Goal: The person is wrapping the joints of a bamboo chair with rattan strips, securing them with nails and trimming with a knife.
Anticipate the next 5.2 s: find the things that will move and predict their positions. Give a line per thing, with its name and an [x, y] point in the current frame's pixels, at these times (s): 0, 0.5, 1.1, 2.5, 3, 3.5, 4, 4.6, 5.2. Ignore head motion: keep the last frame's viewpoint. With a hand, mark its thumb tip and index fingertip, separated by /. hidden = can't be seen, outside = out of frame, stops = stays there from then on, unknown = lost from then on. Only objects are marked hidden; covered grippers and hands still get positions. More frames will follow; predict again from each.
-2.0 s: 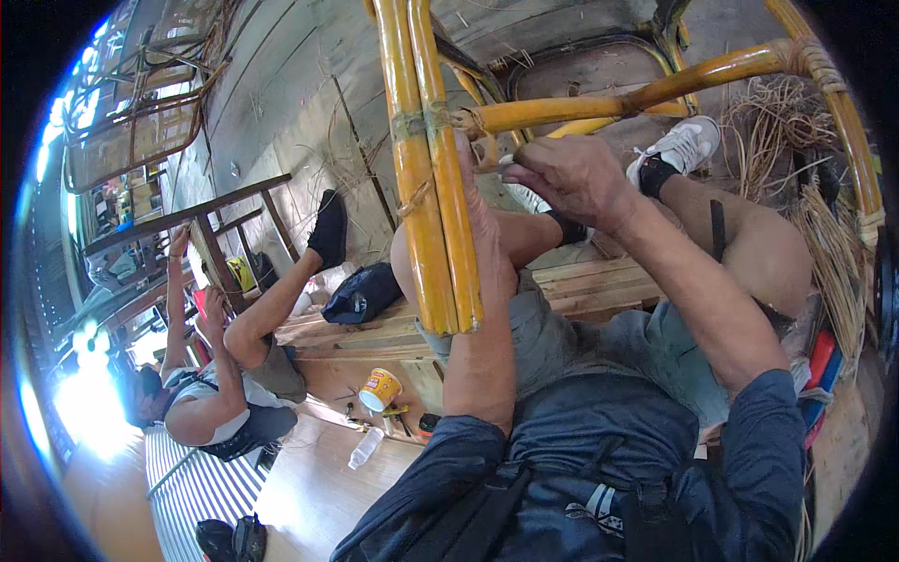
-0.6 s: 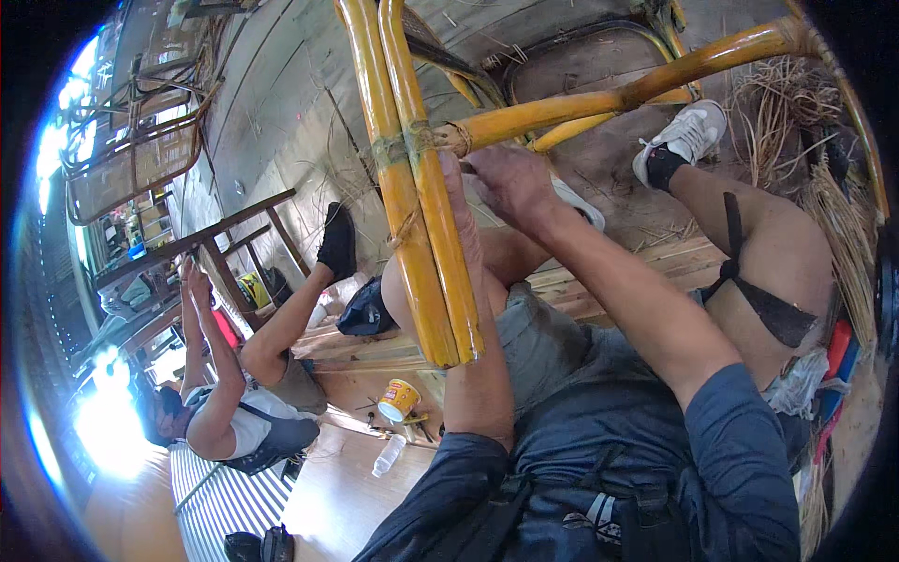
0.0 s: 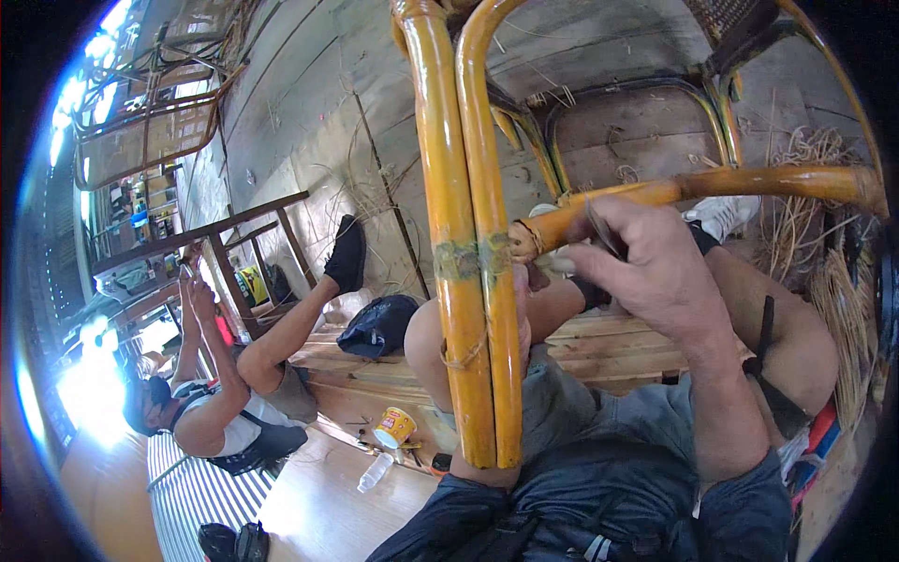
yellow bamboo chair: [646, 192] [658, 189] [599, 216] [643, 196] [583, 236] [582, 238] [573, 230] [600, 218] [606, 209]
knife with black-wrapped handle: [604, 233] [524, 231] [531, 158] [577, 142] [549, 216] [541, 225] [532, 196] [515, 180] [564, 112]
short rattan binding strip: [531, 236] [530, 235] [528, 234] [523, 261] [534, 251] [526, 253] [520, 246] [527, 241] [515, 241]
left hand: [499, 309]/[483, 275] [510, 259]/[493, 238] [516, 303]/[506, 288] [519, 257]/[514, 240] [485, 274]/[482, 252] [485, 276]/[483, 246] [491, 258]/[458, 221] [511, 268]/[443, 211] [482, 265]/[444, 227]
right hand: [570, 259]/[590, 246] [543, 234]/[551, 228] [521, 189]/[559, 194] [586, 165]/[601, 149] [596, 195]/[606, 189] [585, 221]/[595, 218] [535, 212]/[565, 205] [510, 204]/[516, 193] [578, 138]/[583, 137]

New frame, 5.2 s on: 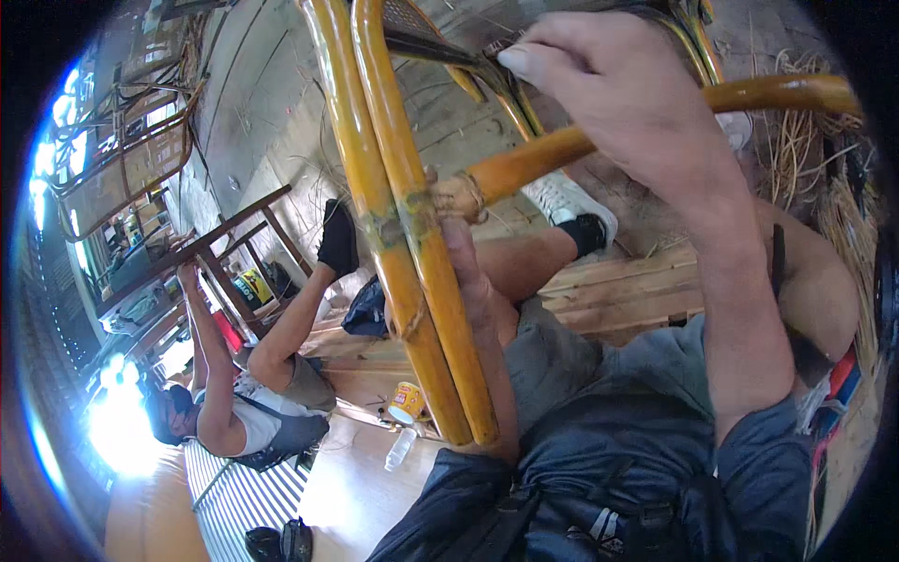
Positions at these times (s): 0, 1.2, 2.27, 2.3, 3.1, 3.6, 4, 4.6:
yellow bamboo chair: [569, 145] [660, 155] [660, 165] [660, 166] [656, 160] [661, 157] [668, 158] [669, 151]
knife with black-wrapped handle: [497, 49] [618, 327] [516, 192] [511, 194] [545, 191] [475, 144] [515, 178] [561, 193]
short rattan binding strip: [473, 194] [470, 161] [475, 196] [475, 197] [470, 176] [469, 175] [468, 175] [469, 167]
left hand: [438, 224]/[400, 191] [445, 192]/[430, 154] [453, 198]/[440, 160] [451, 199]/[439, 161] [442, 197]/[430, 163] [454, 214]/[443, 171] [466, 211]/[446, 169] [455, 191]/[442, 157]
right hand: [515, 72]/[528, 71] [579, 302]/[588, 291] [517, 207]/[525, 207] [515, 210]/[524, 211] [518, 213]/[531, 196] [464, 173]/[472, 140] [490, 219]/[494, 176] [549, 211]/[555, 199]

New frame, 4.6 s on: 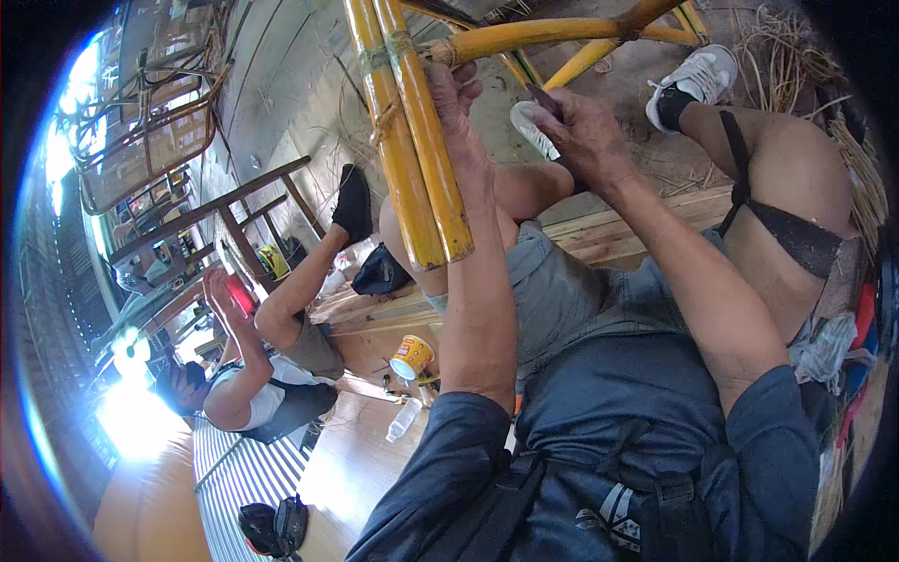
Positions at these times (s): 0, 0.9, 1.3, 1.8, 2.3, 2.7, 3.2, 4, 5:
knife with black-wrapped handle: [546, 101] [584, 124] [564, 96] [449, 69] outside [441, 11] [510, 44] [520, 105] [584, 108]
short rattan binding strip: [451, 56] [425, 73] [428, 96] [413, 78] hidden hidden hidden hidden hidden
left hand: [438, 70]/[429, 54] [390, 101]/[399, 74] [426, 109]/[443, 95] [423, 94]/[458, 75] [380, 74]/[417, 53] [371, 115]/[387, 84] [343, 130]/[359, 121] [305, 157]/[290, 134] [377, 166]/[372, 129]
right hand: [535, 115]/[542, 110] [567, 122]/[567, 119] [538, 99]/[549, 115] [454, 84]/[459, 68] outside/[434, 2] outside [477, 54]/[491, 64] [514, 21]/[502, 45] [549, 49]/[553, 71]

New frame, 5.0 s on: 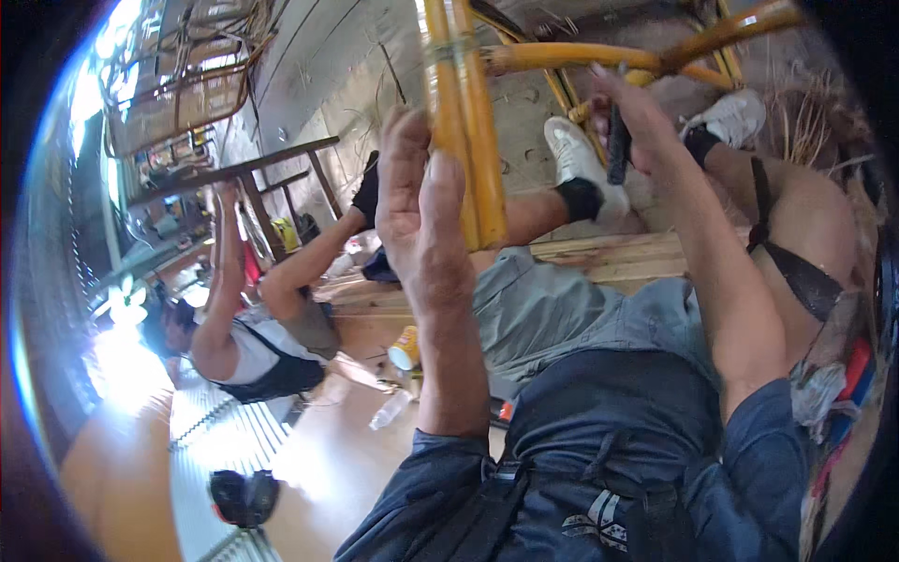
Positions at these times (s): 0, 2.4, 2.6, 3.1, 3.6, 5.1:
yellow bamboo chair: [653, 62] [552, 2] [501, 36] [454, 52] outside outside
knife with black-wrapped handle: [618, 133] outside outside [655, 9] [642, 10] outside
right hand: [594, 73]/[595, 94] outside outside [665, 31]/[669, 10] [613, 6]/[635, 13] outside

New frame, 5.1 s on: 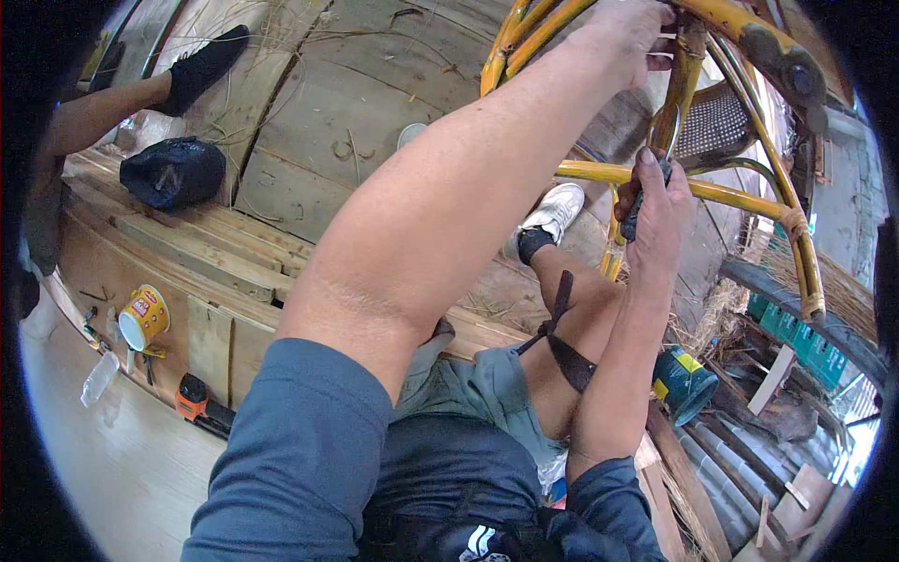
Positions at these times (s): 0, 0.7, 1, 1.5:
yellow bamboo chair: [660, 148] [660, 187] [647, 180] [646, 182]
knife with black-wrapped handle: [655, 180] [700, 172] [684, 138] [691, 131]
right hand: [645, 153]/[640, 159] [694, 129]/[695, 142] [665, 100]/[678, 122] [670, 99]/[679, 122]

